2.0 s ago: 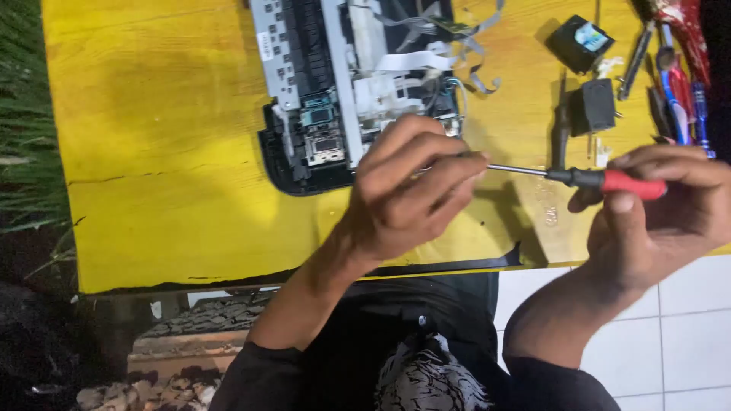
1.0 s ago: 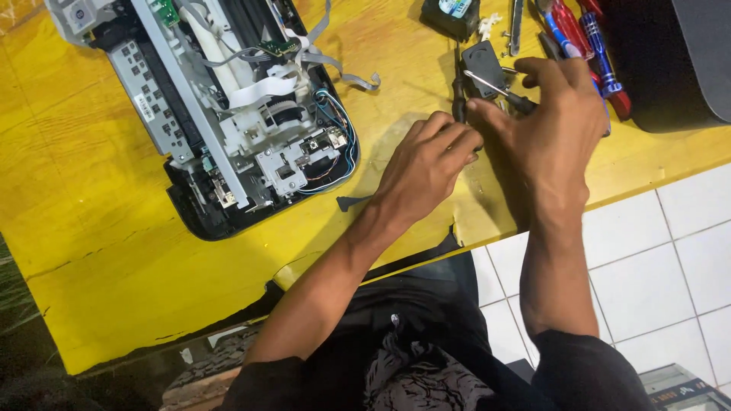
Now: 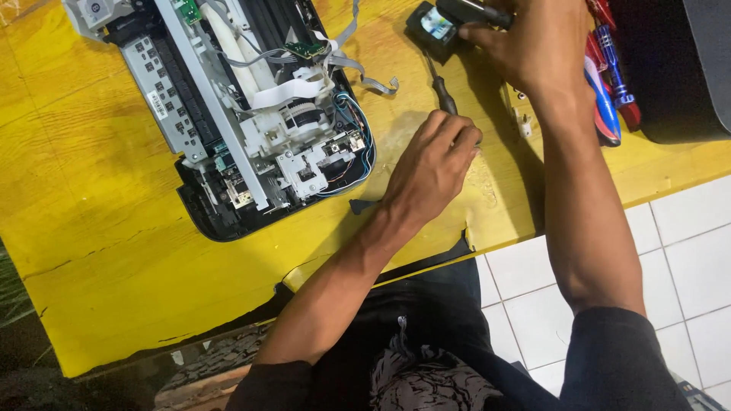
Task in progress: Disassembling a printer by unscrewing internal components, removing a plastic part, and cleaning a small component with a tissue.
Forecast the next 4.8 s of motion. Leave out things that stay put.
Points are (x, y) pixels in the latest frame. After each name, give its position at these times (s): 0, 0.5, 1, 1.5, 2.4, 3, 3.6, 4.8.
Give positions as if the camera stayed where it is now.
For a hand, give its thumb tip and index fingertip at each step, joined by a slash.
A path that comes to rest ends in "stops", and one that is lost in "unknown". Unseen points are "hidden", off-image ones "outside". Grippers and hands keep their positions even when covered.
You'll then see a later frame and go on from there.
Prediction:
red-handled screwdriver: (497, 16) (531, 26) (513, 25) (578, 110) (519, 124) (525, 26) (599, 133) (538, 132)
small white plastic clip: (525, 123) (525, 123) (525, 123) (525, 123) (482, 107) (485, 28) (488, 33) (488, 33)
left hand: (476, 148)/(475, 145) (476, 151)/(473, 142) (475, 148)/(471, 145) (472, 149)/(468, 143) (472, 153)/(467, 143) (474, 147)/(474, 135) (489, 121)/(490, 100) (495, 116)/(513, 69)
right hand: (464, 30)/(490, 13) (494, 59)/(520, 16) (496, 46)/(495, 6) (538, 114)/(554, 92) (500, 124)/(503, 109) (507, 30)/(522, 35) (568, 106)/(572, 107) (534, 129)/(528, 105)

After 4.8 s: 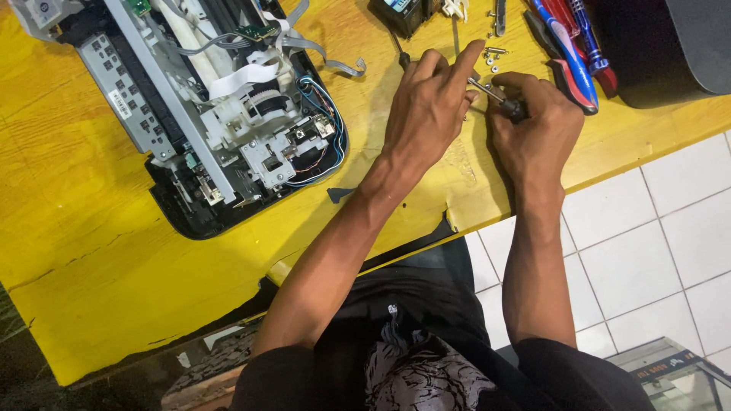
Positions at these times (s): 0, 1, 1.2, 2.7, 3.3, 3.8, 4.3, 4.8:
red-handled screwdriver: (511, 106) (522, 56) (534, 64) (378, 197) (382, 194) (351, 148) (212, 119) (184, 108)
left hand: (469, 94)/(480, 43) (457, 97)/(461, 58) (454, 97)/(457, 69) (302, 214)/(279, 191) (281, 192)/(257, 183) (274, 199)/(241, 200) (279, 189)/(220, 148) (277, 186)/(213, 153)
right hand: (506, 104)/(498, 79) (520, 57)/(517, 39) (519, 55)/(522, 41) (384, 202)/(394, 183) (389, 201)/(396, 183) (362, 166)/(379, 125) (217, 124)/(226, 46) (184, 111)/(168, 40)

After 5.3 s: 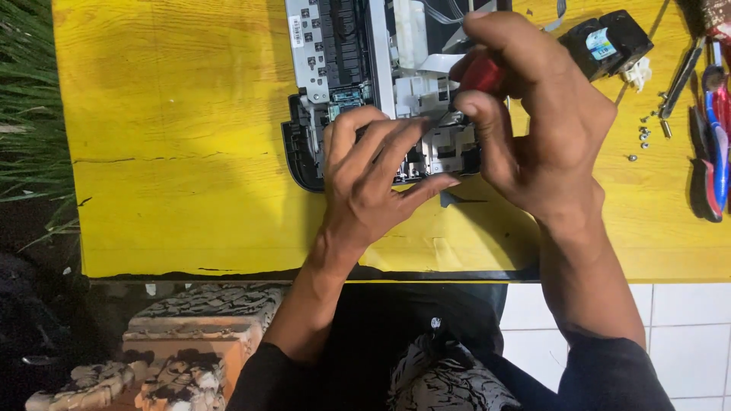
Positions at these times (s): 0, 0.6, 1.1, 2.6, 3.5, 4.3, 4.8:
red-handled screwdriver: (476, 80) (478, 69) (461, 117) (470, 72) (457, 87) stops
left hand: (461, 177)/(421, 125) (462, 98)/(473, 61) (475, 136)/(437, 102) (465, 117)/(451, 50) (452, 124)/(451, 100) (443, 118)/(441, 114) (457, 126)/(447, 97)
right hand: (467, 92)/(485, 26) (475, 84)/(472, 21) (475, 126)/(436, 91) (466, 86)/(502, 42) (476, 102)/(470, 39) (422, 132)/(492, 46) (451, 103)/(485, 10)

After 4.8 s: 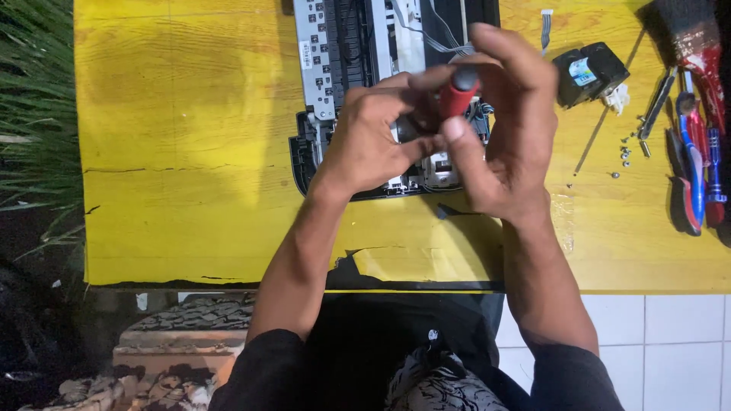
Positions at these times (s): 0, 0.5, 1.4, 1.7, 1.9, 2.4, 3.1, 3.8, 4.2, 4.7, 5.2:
red-handled screwdriver: (453, 100) (440, 105) (490, 95) (495, 96) (523, 90) (679, 162) (703, 212) (662, 213) (653, 213) (694, 222) (679, 214)
left hand: (454, 140)/(445, 113) (440, 136)/(442, 133) (435, 145)/(446, 123) (439, 142)/(449, 121) (439, 139)/(456, 117) (536, 207)/(540, 193) (580, 165)/(609, 169) (575, 171)/(598, 161) (568, 176)/(566, 172) (607, 164)/(609, 161) (610, 137)/(610, 128)
right hand: (449, 117)/(479, 39) (446, 116)/(449, 86) (511, 99)/(551, 49) (520, 98)/(561, 52) (557, 92)/(618, 41) (717, 171)/outside (714, 223)/outside (673, 219)/(706, 241) (657, 219)/(690, 240) (710, 234)/(724, 258) (692, 224)/(708, 250)

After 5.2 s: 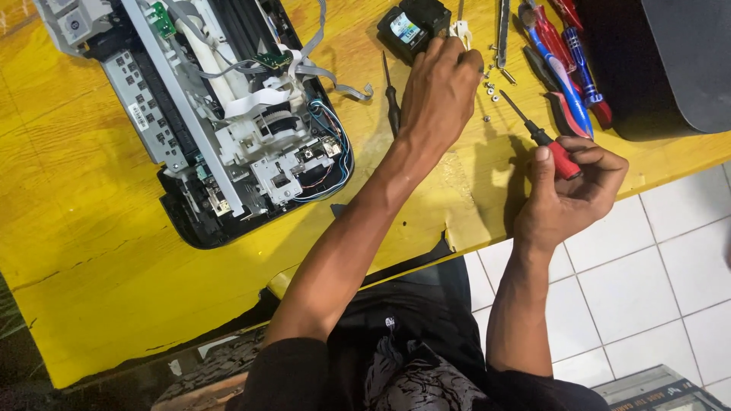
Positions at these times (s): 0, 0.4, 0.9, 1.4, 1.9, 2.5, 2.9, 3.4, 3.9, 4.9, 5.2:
left hand: (477, 77)/(472, 68) (461, 89)/(468, 70) (486, 111)/(479, 101) (455, 163)/(453, 181) (374, 237)/(361, 233) (255, 218)/(222, 204) (250, 215)/(223, 202) (249, 217)/(227, 198) (302, 198)/(258, 158) (302, 200)/(262, 159) (303, 204)/(260, 158)
right hand: (549, 145)/(576, 164) (529, 146)/(548, 161) (547, 148)/(555, 165) (531, 153)/(531, 155) (525, 146)/(533, 141) (305, 155)/(298, 131) (298, 149)/(305, 143) (301, 150)/(304, 140) (297, 184)/(299, 138) (289, 201)/(289, 153) (289, 202)/(290, 146)

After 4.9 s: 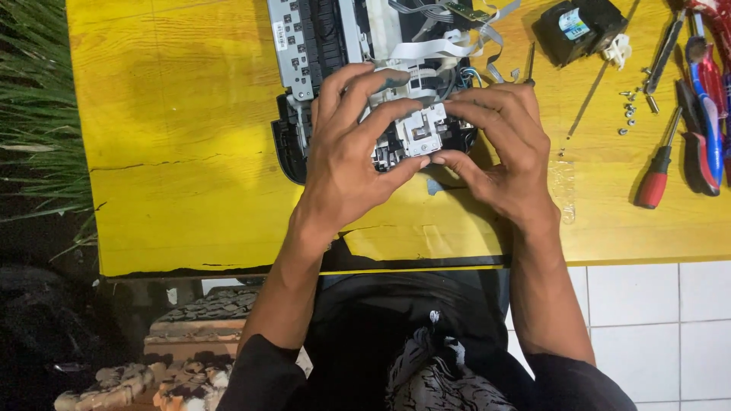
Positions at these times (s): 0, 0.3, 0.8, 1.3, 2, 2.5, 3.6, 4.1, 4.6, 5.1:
gray-white printer bracket: (421, 130) (423, 130) (523, 156) (577, 158) (637, 162) (629, 161) stops
left hand: (429, 160)/(416, 106) (434, 164)/(420, 103) (531, 191)/(525, 113) (568, 194)/(586, 128) (565, 217)/(589, 182) (544, 225)/(567, 191) (546, 221)/(560, 193) (546, 221)/(560, 193) (542, 224)/(556, 195) (530, 188)/(551, 183)
right hand: (427, 155)/(447, 107) (428, 156)/(453, 101) (505, 179)/(518, 162) (558, 180)/(574, 176) (612, 180)/(635, 189) (655, 267)/(657, 281) unknown

